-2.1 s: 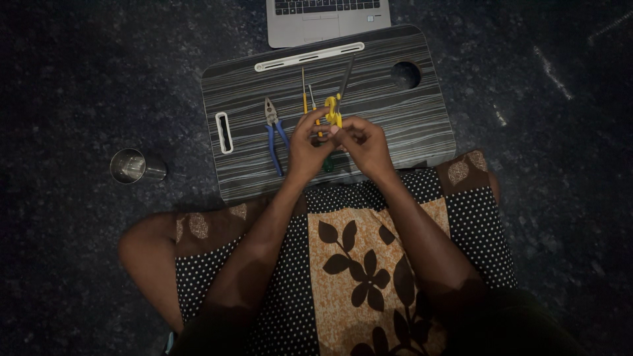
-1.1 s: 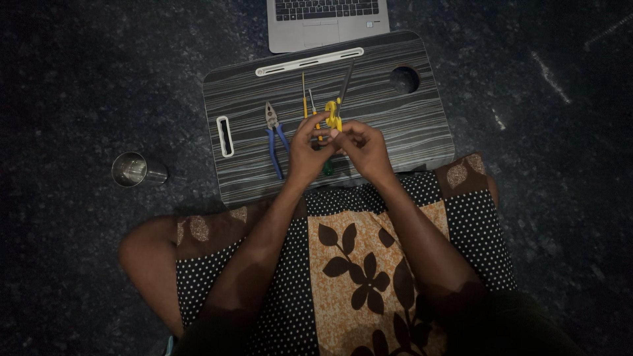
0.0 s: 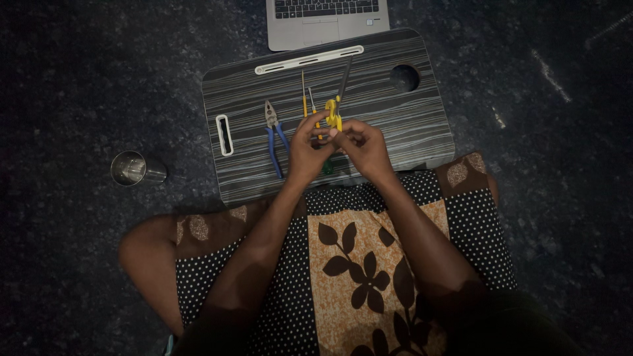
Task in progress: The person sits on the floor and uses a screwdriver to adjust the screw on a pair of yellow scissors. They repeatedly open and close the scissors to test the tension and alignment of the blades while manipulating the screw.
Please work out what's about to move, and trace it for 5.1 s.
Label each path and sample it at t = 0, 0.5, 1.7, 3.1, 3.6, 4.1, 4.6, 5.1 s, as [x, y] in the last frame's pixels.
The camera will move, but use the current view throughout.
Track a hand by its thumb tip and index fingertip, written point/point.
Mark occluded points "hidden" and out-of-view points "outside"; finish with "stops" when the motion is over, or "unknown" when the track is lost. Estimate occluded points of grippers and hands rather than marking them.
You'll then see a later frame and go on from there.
yellow-handled scissors: [337, 100] [337, 100] [353, 91] [346, 91] [345, 91] [344, 96] [342, 104] [350, 116]
left hand: [342, 139]/[331, 111] [340, 137]/[331, 111] [326, 125]/[322, 114] [333, 132]/[333, 128] [331, 131]/[329, 127] [312, 116]/[315, 117] [335, 135]/[330, 145] [342, 149]/[336, 142]
right hand: [333, 134]/[332, 138] [331, 134]/[332, 137] [355, 118]/[347, 117] [347, 123]/[345, 118] [345, 123]/[352, 109] [364, 110]/[363, 111] [347, 127]/[346, 122] [333, 136]/[343, 126]

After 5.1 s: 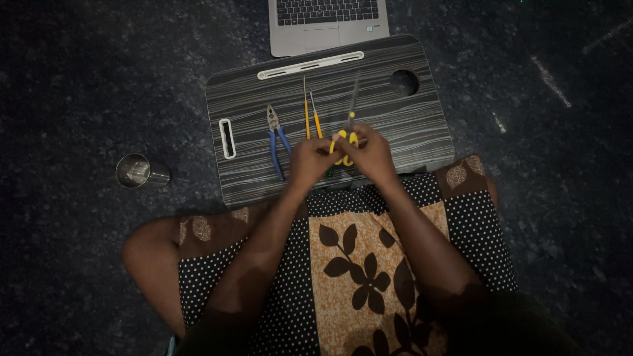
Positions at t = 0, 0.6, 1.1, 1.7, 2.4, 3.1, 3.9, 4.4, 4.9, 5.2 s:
yellow-handled scissors: [351, 121] [364, 132] [363, 145] [364, 158] stops
green-handled screwdriver with thick orange sleeve: [319, 133] [319, 133] [319, 133] [319, 133] [313, 114] [359, 123] [382, 109] [376, 111] [372, 113] [381, 111]
left hand: [344, 154]/[338, 146] [347, 157]/[344, 152] [339, 150]/[336, 149] [315, 137]/[313, 131] [317, 126]/[322, 125] [345, 150]/[347, 141] [339, 144]/[336, 132] stops
right hand: [335, 141]/[345, 131] [347, 147]/[369, 135] [351, 152]/[377, 133] [319, 162]/[334, 146] [320, 148]/[316, 135] [355, 118]/[350, 127] [398, 92]/[382, 105] [387, 96]/[374, 109] [383, 97]/[371, 110] [397, 93]/[383, 106]

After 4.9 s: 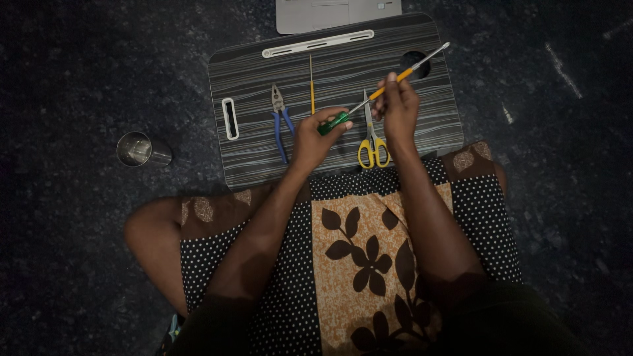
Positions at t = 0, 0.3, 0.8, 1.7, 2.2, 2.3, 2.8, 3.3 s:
green-handled screwdriver with thick orange sleeve: [382, 91] [390, 89] [387, 89] [360, 101] [357, 104] [355, 104] [349, 103] [339, 103]
left hand: [351, 125]/[347, 112] [350, 126]/[345, 113] [349, 125]/[344, 112] [346, 127]/[346, 121] [343, 131]/[345, 125] [344, 128]/[345, 121] [343, 129]/[342, 132] [337, 133]/[336, 135]
right hand: [394, 75]/[380, 89] [408, 71]/[393, 84] [403, 71]/[388, 84] [356, 92]/[354, 104] [347, 104]/[348, 116] [345, 104]/[345, 114] [338, 109]/[339, 116] [334, 116]/[333, 106]

